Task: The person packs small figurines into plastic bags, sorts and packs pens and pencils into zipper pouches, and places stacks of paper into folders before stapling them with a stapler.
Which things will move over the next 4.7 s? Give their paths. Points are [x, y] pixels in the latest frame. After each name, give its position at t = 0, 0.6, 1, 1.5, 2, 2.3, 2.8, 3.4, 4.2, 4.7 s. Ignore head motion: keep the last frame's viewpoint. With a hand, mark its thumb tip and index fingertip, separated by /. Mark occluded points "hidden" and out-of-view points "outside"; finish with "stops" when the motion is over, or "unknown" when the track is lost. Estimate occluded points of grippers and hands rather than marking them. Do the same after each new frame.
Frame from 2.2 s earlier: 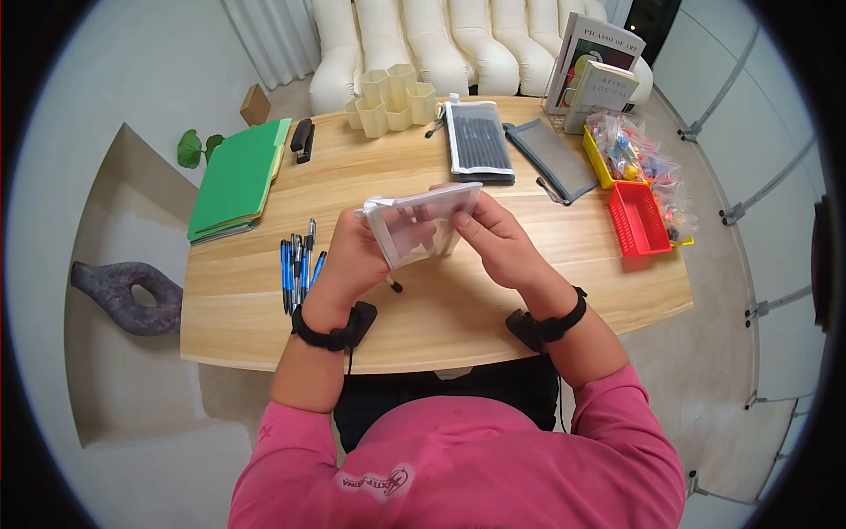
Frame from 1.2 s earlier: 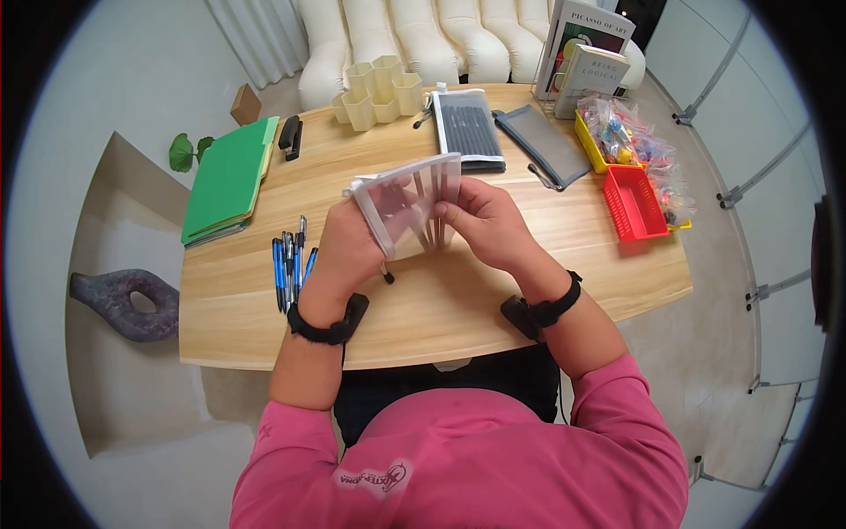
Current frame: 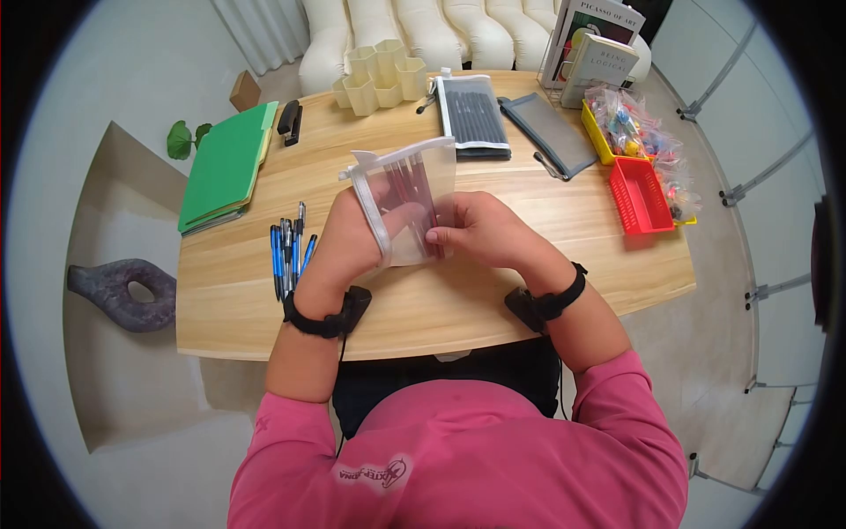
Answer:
white mesh zipper pouch: [410, 202] [405, 207] [404, 207] [406, 199] [407, 195] [405, 199] [363, 175] [352, 173] [413, 220] [425, 234]
bunch of red pencils: [418, 205] [414, 208] [414, 208] [417, 203] [419, 197] [413, 200] [377, 177] [362, 171] [421, 221] [441, 238]
left hand: [419, 214]/[419, 194] [415, 215]/[411, 204] [418, 207]/[416, 200] [422, 199]/[419, 190] [421, 199]/[418, 192] [424, 205]/[421, 190] [385, 167]/[384, 164] [355, 158]/[357, 149] [432, 227]/[433, 213] [443, 250]/[441, 229]
right hand: [428, 235]/[425, 232] [429, 236]/[437, 241] [434, 240]/[433, 237] [438, 231]/[445, 232] [435, 221]/[430, 217] [429, 214]/[417, 220] [430, 226]/[433, 227] [431, 220]/[426, 220] [436, 193]/[419, 188] [426, 220]/[412, 208]

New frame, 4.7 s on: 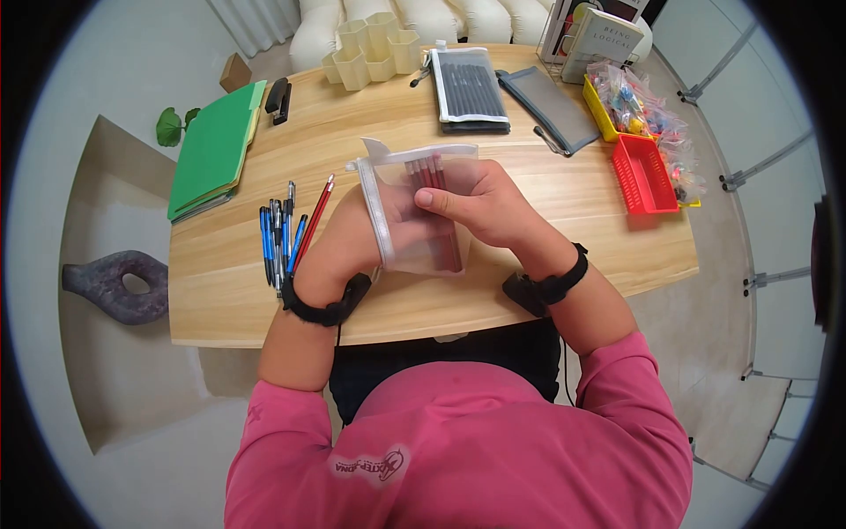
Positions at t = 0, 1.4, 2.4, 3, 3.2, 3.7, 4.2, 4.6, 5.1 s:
white mesh zipper pouch: [420, 212] [433, 194] [425, 168] [420, 172] [422, 172] [421, 172] [420, 171] [428, 189] [446, 165]
bunch of red pencils: [438, 216] [455, 199] [445, 177] [441, 181] [443, 180] [445, 182] [451, 184] [445, 193] [465, 181]
left hand: [440, 228]/[437, 206] [406, 179]/[405, 161] [389, 165]/[387, 144] [387, 172]/[386, 127] [396, 177]/[393, 127] [384, 166]/[397, 142] [389, 155]/[399, 133] [394, 151]/[367, 136] [418, 186]/[413, 164]
right hand: [421, 196]/[406, 184] [467, 145]/[452, 134] [455, 152]/[420, 137] [454, 158]/[421, 148] [450, 160]/[422, 144] [451, 160]/[421, 144] [444, 155]/[418, 154] [437, 171]/[426, 158] [462, 146]/[447, 134]

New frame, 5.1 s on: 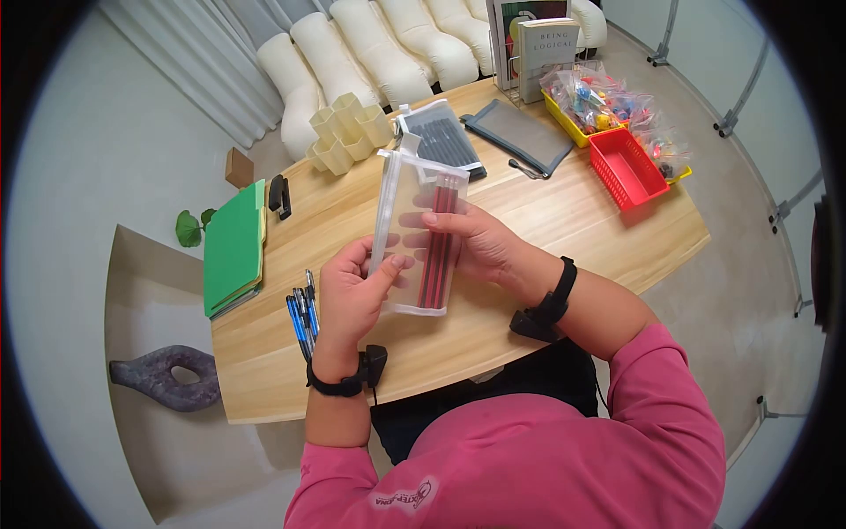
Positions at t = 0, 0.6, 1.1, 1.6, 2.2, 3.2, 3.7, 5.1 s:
white mesh zipper pouch: [419, 234] [427, 195] [416, 200] [424, 273] [429, 286] [434, 286] stops
bunch of red pencils: [439, 243] [451, 217] [438, 220] [449, 268] [451, 278] stops
pair of red pencils: hidden hidden hidden hidden [331, 295] [331, 273] [351, 267] [409, 294]
left hand: [402, 259]/[396, 239] [393, 256]/[386, 240] [376, 242]/[374, 237] [381, 263]/[372, 237] [408, 289]/[381, 249] [331, 250]/[325, 245] [325, 242]/[322, 238] [384, 267]/[386, 266]
right hand: [430, 213]/[419, 202] [462, 175]/[451, 171] [456, 180]/[447, 177] [422, 236]/[417, 243] [454, 254]/[474, 244] [442, 238]/[462, 241] [459, 272]/[469, 261] [459, 270]/[469, 258]

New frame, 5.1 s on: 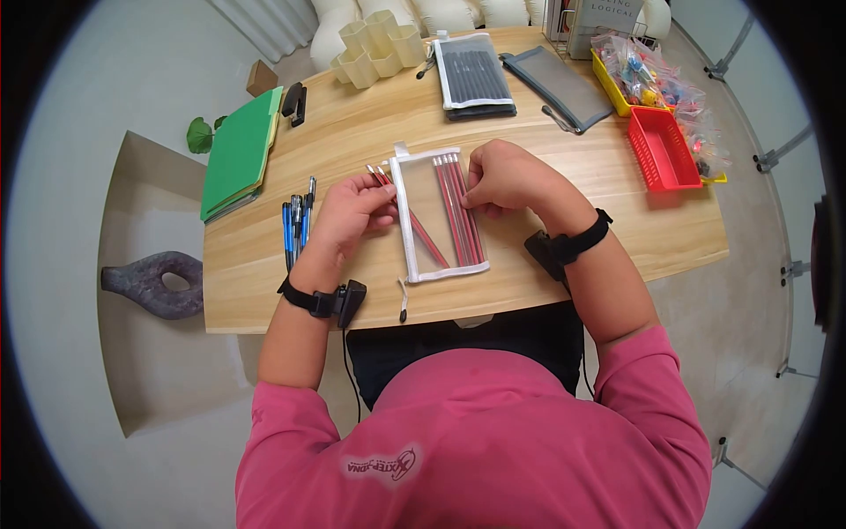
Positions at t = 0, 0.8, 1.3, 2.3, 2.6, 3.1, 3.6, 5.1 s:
pair of red pencils: [410, 217] [416, 224] [423, 219] [428, 219] [433, 215] [443, 212] stops
left hand: [389, 183]/[391, 183] [404, 203]/[401, 193] [410, 194]/[391, 175] [414, 193]/[403, 193] [422, 202]/[420, 190] [412, 225]/[425, 201] [397, 202]/[395, 169] [431, 231]/[433, 208]

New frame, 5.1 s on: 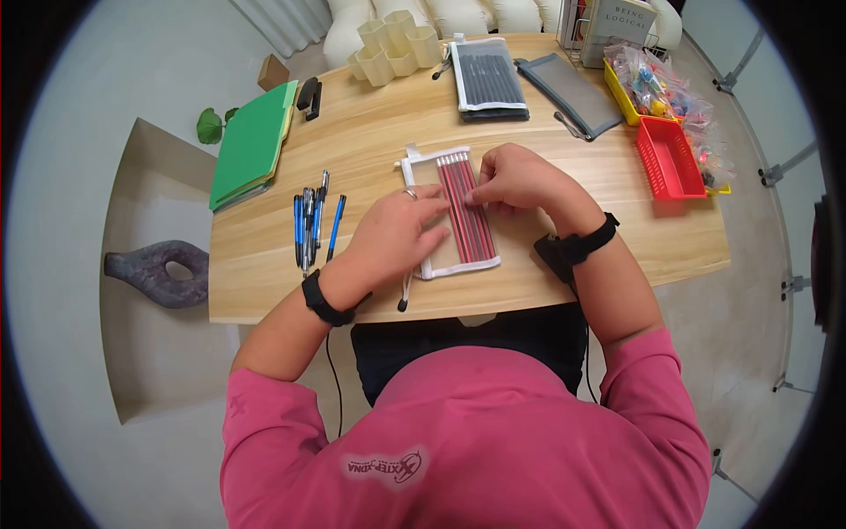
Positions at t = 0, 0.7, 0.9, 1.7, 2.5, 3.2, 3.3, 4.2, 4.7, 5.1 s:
white mesh zipper pouch: [451, 212] [441, 215] [441, 217] [442, 221] [451, 206] [472, 117] [476, 92] [489, 73] stops
bunch of red pencils: [472, 208] [464, 211] [464, 212] [465, 217] [478, 207] [498, 127] [501, 97] [504, 73] stops
pair of red pencils: [455, 210] [447, 215] [447, 217] [449, 221] [459, 208] [477, 122] [481, 93] [492, 73] stops
left hand: [444, 229]/[447, 207] [410, 280]/[407, 274] [409, 277]/[401, 273] [388, 173]/[381, 173] [423, 135]/[420, 126] [440, 106]/[441, 106] [454, 99]/[457, 102] [477, 77]/[455, 72] [427, 73]/[427, 78] [339, 109]/[354, 108]
right hand: [471, 199]/[492, 193] [439, 319]/[433, 286] [438, 324]/[430, 285] [438, 332]/[428, 298] [495, 197]/[541, 126] [503, 123]/[500, 126] [503, 87]/[503, 94] [501, 66]/[518, 68] [561, 109]/[582, 91] [559, 116]/[594, 102]

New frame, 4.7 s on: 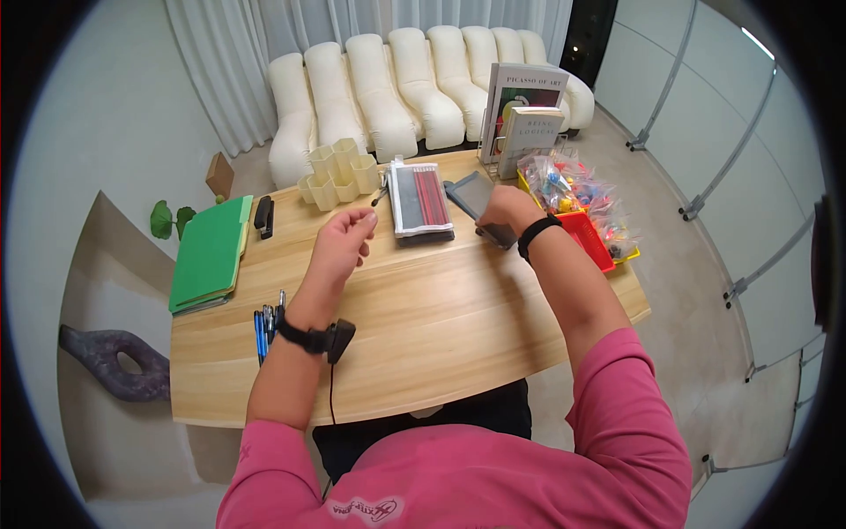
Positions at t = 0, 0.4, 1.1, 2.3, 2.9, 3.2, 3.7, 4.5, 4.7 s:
gray mesh zipper pouch: [481, 205] [492, 212] [392, 249] [394, 302] [394, 294] [406, 299] stops
bunch of blue and black pens: [267, 327] [267, 327] [267, 327] [267, 327] [267, 327] [267, 327] [272, 338] [296, 288] [270, 258]
left hand: [374, 213]/[372, 215] [305, 243]/[315, 241] [309, 257]/[337, 269] [372, 304]/[351, 263] [357, 309]/[342, 267] [374, 308]/[352, 271] [295, 343]/[271, 340] [303, 299]/[295, 295] [289, 252]/[285, 250]
right hand: [481, 225]/[498, 205] [479, 231]/[509, 213] [377, 247]/[380, 251] [383, 289]/[405, 262] [396, 299]/[410, 306] [385, 305]/[403, 309] [388, 310]/[406, 314] unknown

